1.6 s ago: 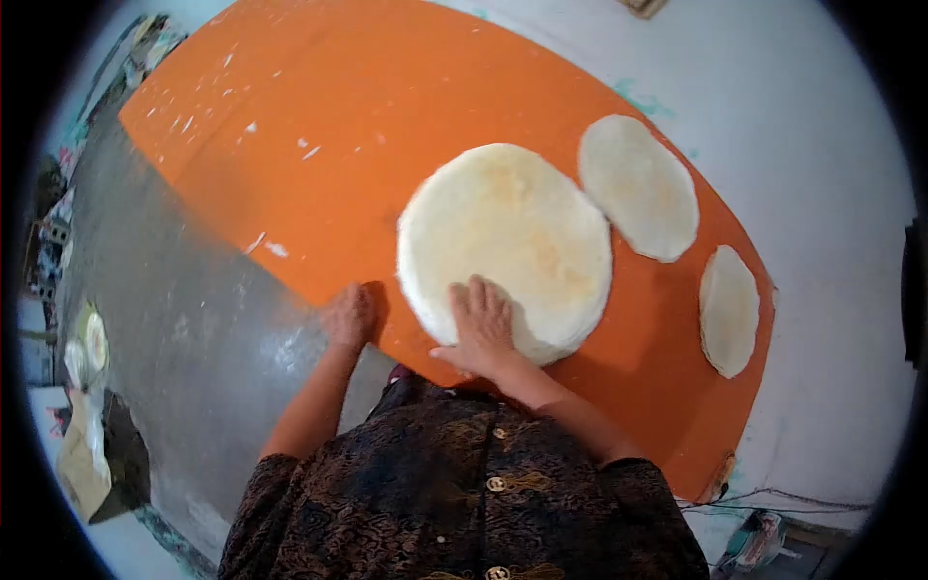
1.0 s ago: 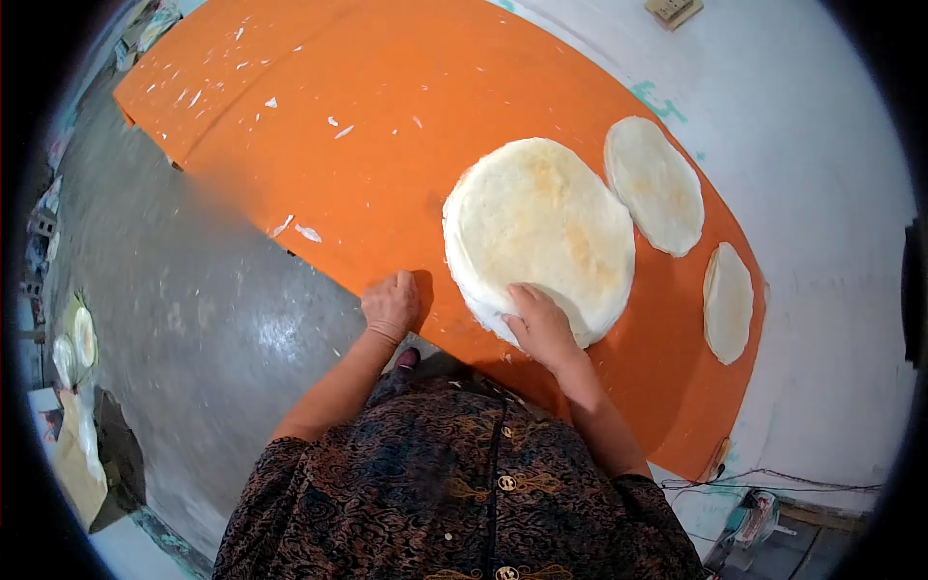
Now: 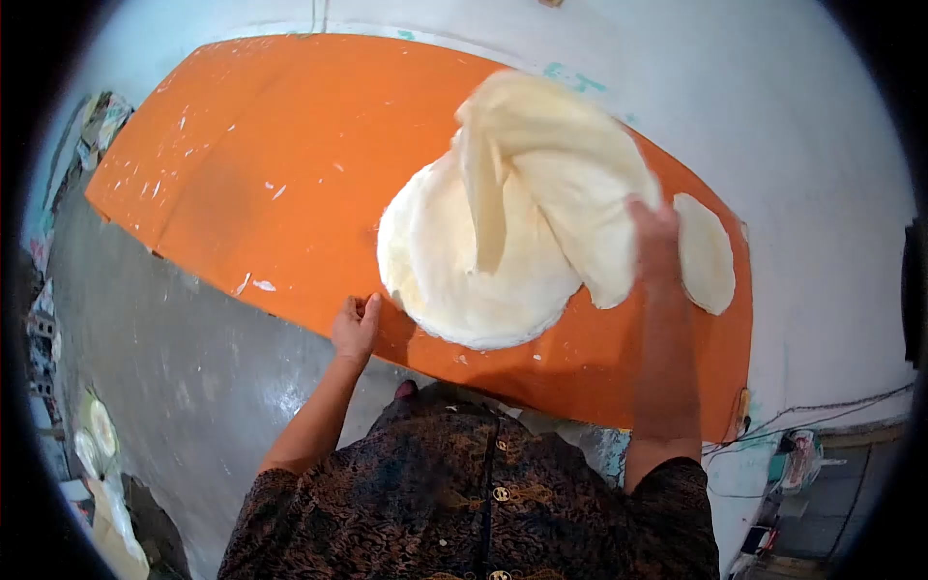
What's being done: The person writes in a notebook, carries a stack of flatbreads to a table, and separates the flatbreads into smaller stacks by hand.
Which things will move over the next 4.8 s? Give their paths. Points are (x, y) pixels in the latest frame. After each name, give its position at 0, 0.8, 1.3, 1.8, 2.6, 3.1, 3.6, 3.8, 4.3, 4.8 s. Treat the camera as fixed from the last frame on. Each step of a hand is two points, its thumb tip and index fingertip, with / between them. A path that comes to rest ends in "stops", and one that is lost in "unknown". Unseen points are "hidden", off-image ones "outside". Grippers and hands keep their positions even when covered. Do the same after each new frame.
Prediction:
thick stack of flatbreads: (467, 261) (481, 254) (483, 251) (495, 255) (404, 224) (377, 203) (383, 205) (381, 203) (379, 204) (354, 221)
stack of round flatbreads: (563, 174) (643, 325) (643, 329) (654, 346) (659, 338) stops
left hand: (375, 298)/(368, 305) (403, 279)/(394, 282) (403, 270)/(412, 277) (416, 268)/(429, 266) (326, 210)/(341, 210) (293, 202)/(325, 193) (322, 211)/(332, 199) (323, 217)/(331, 195) (325, 220)/(329, 200) (294, 212)/(303, 214)
right hand: (635, 200)/(626, 193) (648, 367)/(669, 356) (578, 281)/(583, 280) (689, 407)/(694, 408) (474, 275)/(492, 247) (334, 260)/(353, 210) (356, 234)/(371, 209) (352, 231)/(370, 207) (352, 240)/(367, 198) (396, 152)/(397, 150)

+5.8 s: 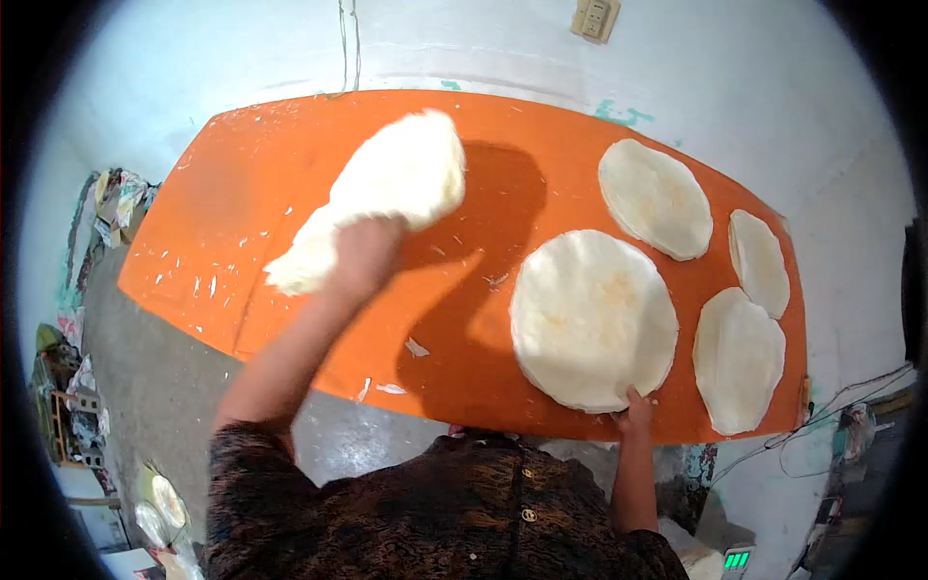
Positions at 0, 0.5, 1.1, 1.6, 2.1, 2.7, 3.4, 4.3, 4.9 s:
thick stack of flatbreads: (389, 186) (394, 254) (390, 256) (377, 246) (374, 241) (382, 247) (365, 279) (350, 273) (357, 286)
stack of round flatbreads: (593, 320) (592, 320) (579, 322) (504, 303) stops
thin stack of flatbreads: hidden hidden hidden hidden hidden hidden (483, 54) (484, 150) (484, 150)
left hand: (388, 242)/(387, 236) (443, 338)/(438, 312) (340, 303)/(348, 306) (325, 282)/(345, 273) (340, 277)/(350, 273) (347, 283)/(351, 277) (321, 328)/(326, 325) (313, 314)/(324, 307) (317, 340)/(325, 338)
right hand: (631, 385)/(628, 382) (633, 386)/(634, 379) (593, 412)/(599, 422) (348, 311)/(361, 266) (352, 289)/(359, 266) (375, 279)/(377, 265) (460, 42)/(462, 39) (328, 319)/(331, 298) (425, 50)/(434, 49)

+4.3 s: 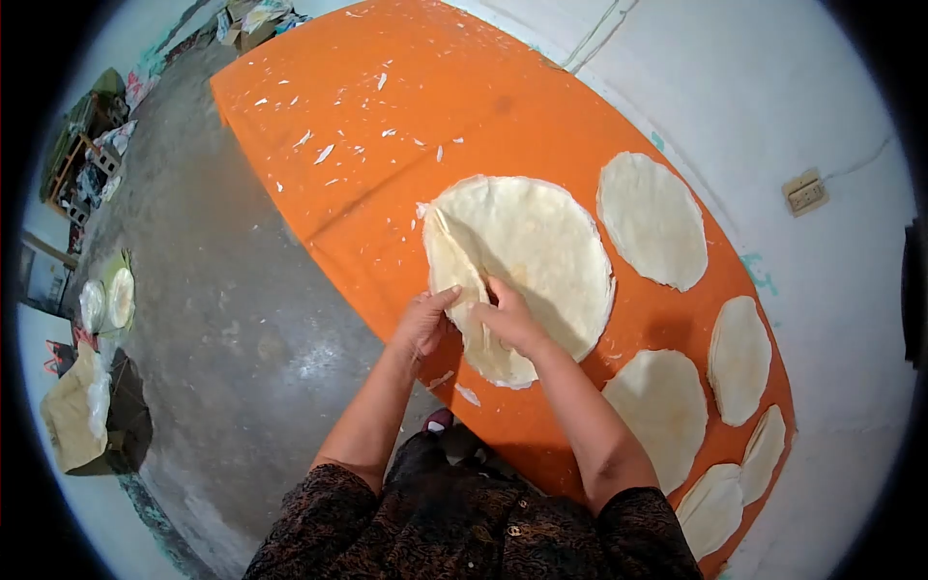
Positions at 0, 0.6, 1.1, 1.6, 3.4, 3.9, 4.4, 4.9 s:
thick stack of flatbreads: (519, 273) (498, 280) (498, 281) (515, 289) (574, 338) stops
stack of round flatbreads: (709, 510) (709, 510) (709, 510) (709, 510) (697, 521) (663, 498) (678, 514) (678, 514)
thin stack of flatbreads: hidden (662, 186) (656, 210) stops
left hand: (455, 285)/(464, 282) (421, 299)/(426, 299) (422, 299)/(426, 297) (445, 345)/(435, 328) (690, 541)/(687, 530) (677, 510)/(682, 499) (701, 569)/(699, 564) (724, 571)/(720, 569)
right hand: (471, 305)/(477, 279) (741, 156)/(739, 154) (631, 270)/(644, 246) (792, 577)/(811, 542) unknown

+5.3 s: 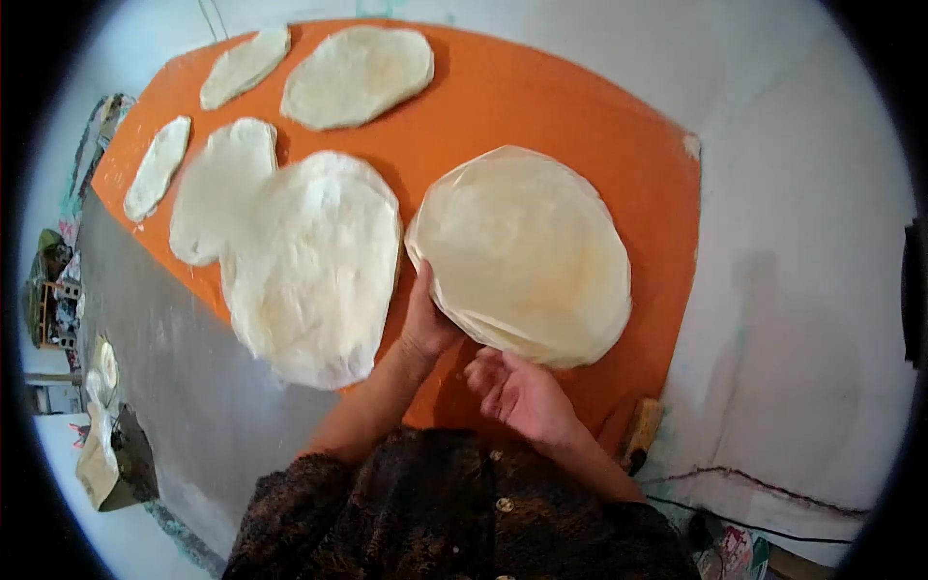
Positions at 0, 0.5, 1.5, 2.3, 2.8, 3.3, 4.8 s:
small stack of flatbreads: (519, 255) (522, 275) (525, 274) (524, 274) (471, 299) (492, 289) (491, 287)
thin round flatbread: hidden hidden hidden hidden (542, 201) (615, 122) (609, 137)
left hand: (425, 258)/(469, 252) (424, 277)/(464, 271) (469, 312)/(468, 288) (463, 320)/(467, 295) (399, 334)/(402, 319) (415, 337)/(418, 324) (431, 327)/(436, 317)
right hand: (506, 360)/(493, 349) (513, 346)/(521, 331) (508, 332)/(511, 327) (483, 346)/(502, 310) (571, 172)/(573, 163) (644, 189)/(639, 187) (457, 336)/(456, 319)

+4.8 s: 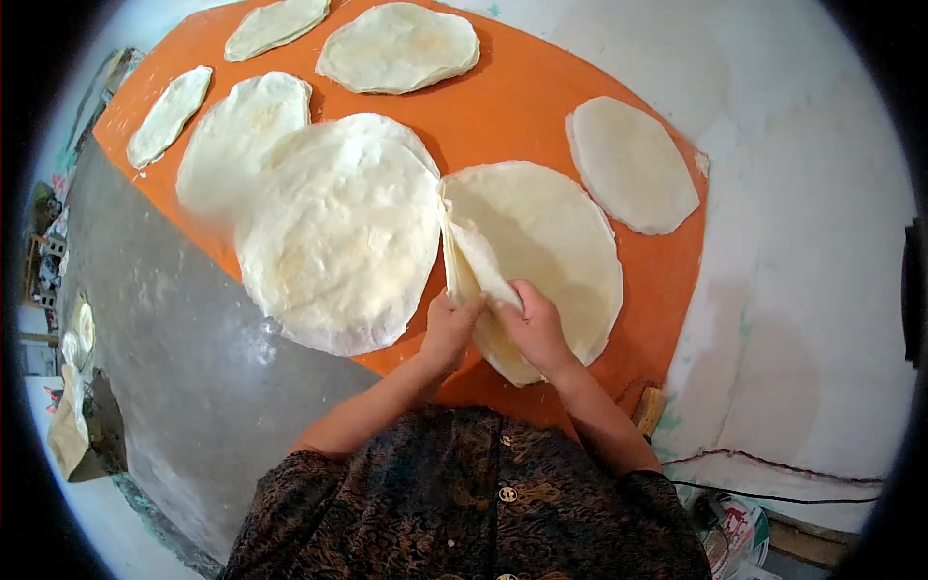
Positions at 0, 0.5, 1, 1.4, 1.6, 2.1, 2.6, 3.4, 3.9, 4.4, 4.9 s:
stack of round flatbreads: (339, 233) (339, 233) (339, 233) (339, 233) (339, 233) (339, 233) (339, 233) (339, 233) (328, 236) (292, 228) (295, 235)
small stack of flatbreads: (532, 264) (465, 258) (469, 256) (474, 245) (474, 245) (427, 269) (416, 152) (531, 186) stops
thin round flatbread: hidden (634, 179) (609, 222) (649, 214) stops
thin round flatbread: hidden hidden hidden hidden hidden (479, 232) (583, 280) (576, 322) (545, 328) stops
left hand: (482, 293)/(484, 285) (401, 265)/(408, 258) (403, 280)/(411, 272) (395, 279)/(418, 269) (408, 285)/(424, 271) (395, 281)/(403, 272) (464, 37)/(450, 49) (509, 304)/(527, 271) (246, 279)/(252, 291) (234, 267)/(246, 277) (242, 244)/(242, 246)
right hand: (506, 304)/(504, 289) (780, 171)/(774, 158) (575, 279)/(605, 257) (416, 333)/(443, 255) (432, 329)/(446, 259) (498, 255)/(488, 245) (618, 362)/(620, 350) (573, 393)/(564, 385) (412, 345)/(427, 322) (270, 298)/(276, 271) (219, 196)/(218, 187)

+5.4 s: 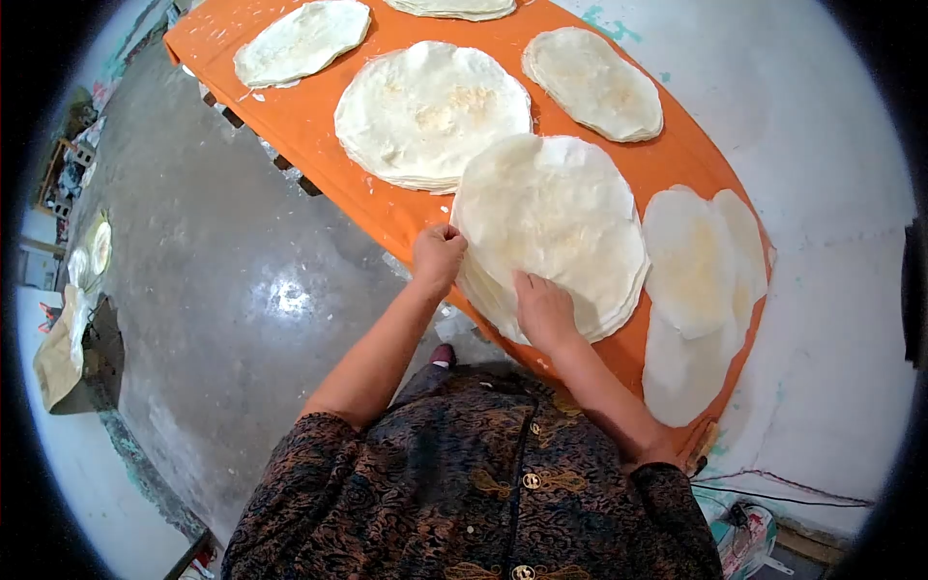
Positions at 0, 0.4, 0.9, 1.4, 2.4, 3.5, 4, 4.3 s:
stack of round flatbreads: (548, 239) (556, 239) (573, 245) (576, 242) (583, 232) (569, 182) (554, 190) (562, 213)
thin round flatbread: (548, 229) (557, 229) (573, 233) (578, 227) (726, 189) (719, 167) stops
thin round flatbread: hidden hidden hidden hidden (551, 236) (566, 208) (565, 214) (660, 199)
left hand: (463, 239)/(462, 241) (486, 216)/(488, 230) (507, 273)/(510, 243) (509, 266)/(510, 251) (481, 257)/(475, 251) (531, 250)/(542, 228) (499, 259)/(514, 248) (480, 246)/(481, 239)
right hand: (521, 298)/(521, 278) (509, 302)/(523, 272) (525, 301)/(532, 267) (531, 269)/(533, 268) (726, 241)/(719, 243) (539, 262)/(547, 238) (547, 260)/(549, 251) (703, 227)/(697, 217)

